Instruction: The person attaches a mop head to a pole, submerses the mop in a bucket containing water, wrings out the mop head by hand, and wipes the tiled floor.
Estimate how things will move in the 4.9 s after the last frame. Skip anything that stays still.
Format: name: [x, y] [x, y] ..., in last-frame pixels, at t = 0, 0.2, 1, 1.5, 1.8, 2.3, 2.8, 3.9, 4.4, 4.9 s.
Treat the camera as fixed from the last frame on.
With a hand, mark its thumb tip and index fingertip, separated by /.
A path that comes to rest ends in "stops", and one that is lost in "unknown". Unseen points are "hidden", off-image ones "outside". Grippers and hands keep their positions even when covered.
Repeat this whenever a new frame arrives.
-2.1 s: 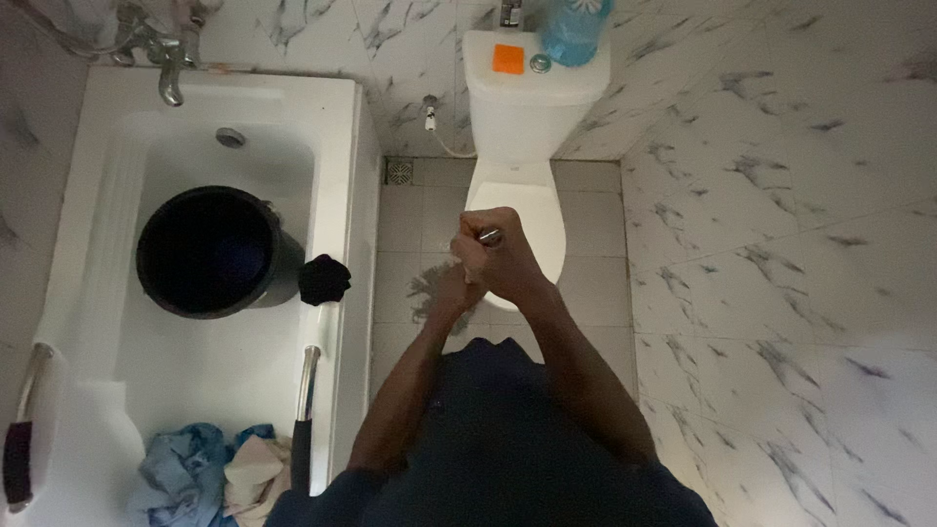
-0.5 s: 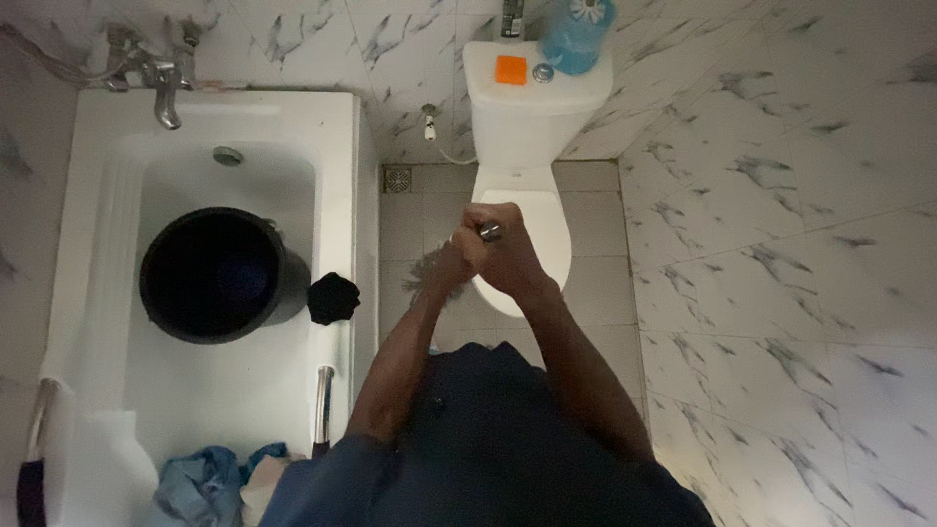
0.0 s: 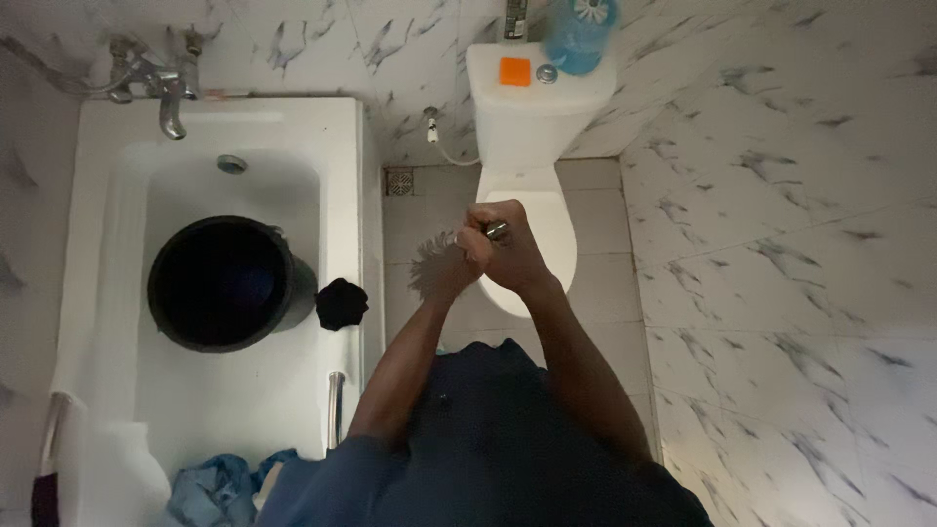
string mop with metal pole: [460, 255] [465, 266] [433, 249] [427, 258] [402, 241] [393, 249] [370, 242] [361, 249] [363, 245] [346, 238]
left hand: [488, 259]/[477, 250] [481, 275]/[469, 267] [466, 251]/[457, 245] [450, 271]/[439, 270] [439, 249]/[422, 248] [427, 256]/[413, 252] [411, 252]/[400, 256] [398, 243]/[390, 251] [401, 246]/[394, 248] [394, 234]/[385, 233]
right hand: [466, 233]/[494, 239] [464, 228]/[488, 241] [434, 235]/[457, 242] [409, 224]/[435, 229] [394, 222]/[410, 234] [371, 227]/[396, 227] [344, 218]/[370, 222] [323, 230]/[348, 236] [333, 222]/[359, 226] [315, 210]/[341, 217]

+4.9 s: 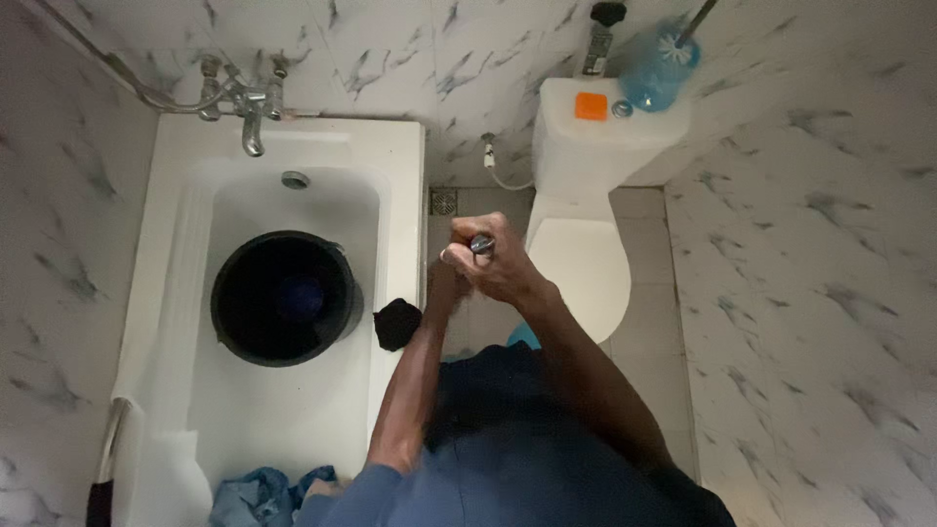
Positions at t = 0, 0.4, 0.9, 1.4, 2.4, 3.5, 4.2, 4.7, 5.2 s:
string mop with metal pole: [451, 268] [463, 275] [486, 260] [509, 239] [503, 243] [503, 255] [498, 243] [509, 231] [507, 222]
left hand: [482, 262]/[471, 261] [494, 267]/[480, 266] [504, 263]/[489, 265] [523, 246]/[507, 242] [523, 259]/[510, 247] [516, 268]/[503, 267] [515, 252]/[506, 248] [520, 235]/[510, 233] [520, 216]/[508, 219]
right hand: [451, 247]/[476, 255] [467, 257]/[497, 264] [497, 234]/[518, 243] [526, 205]/[548, 213] [508, 191]/[534, 205] [510, 212]/[534, 219] [518, 205]/[539, 214] [532, 195]/[554, 205] [528, 197]/[545, 202]

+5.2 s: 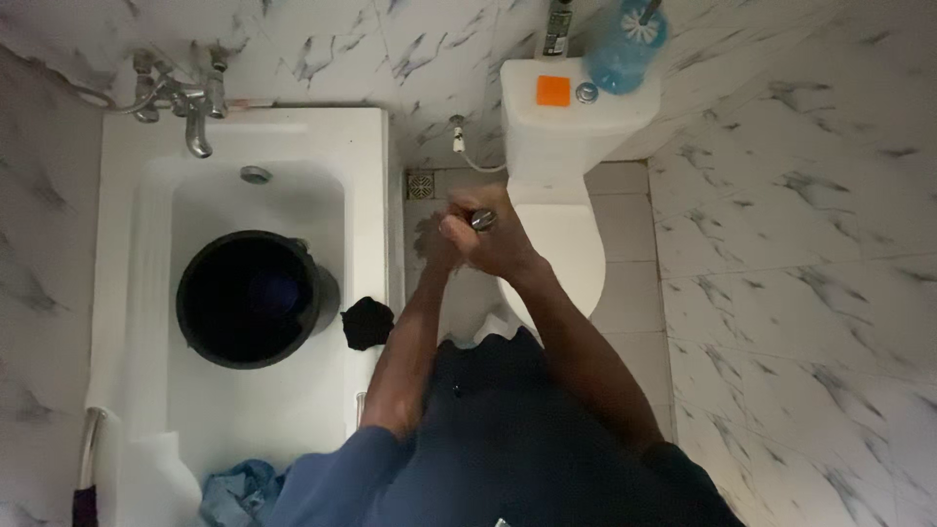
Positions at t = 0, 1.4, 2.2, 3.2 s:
string mop with metal pole: [451, 234] [487, 225] [496, 223] [507, 187]
left hand: [476, 217]/[464, 220] [507, 233]/[494, 236] [515, 217]/[505, 215] [530, 199]/[524, 191]
right hand: [451, 226]/[470, 230] [492, 195]/[517, 208] [508, 203]/[534, 209] [527, 139]/[559, 158]

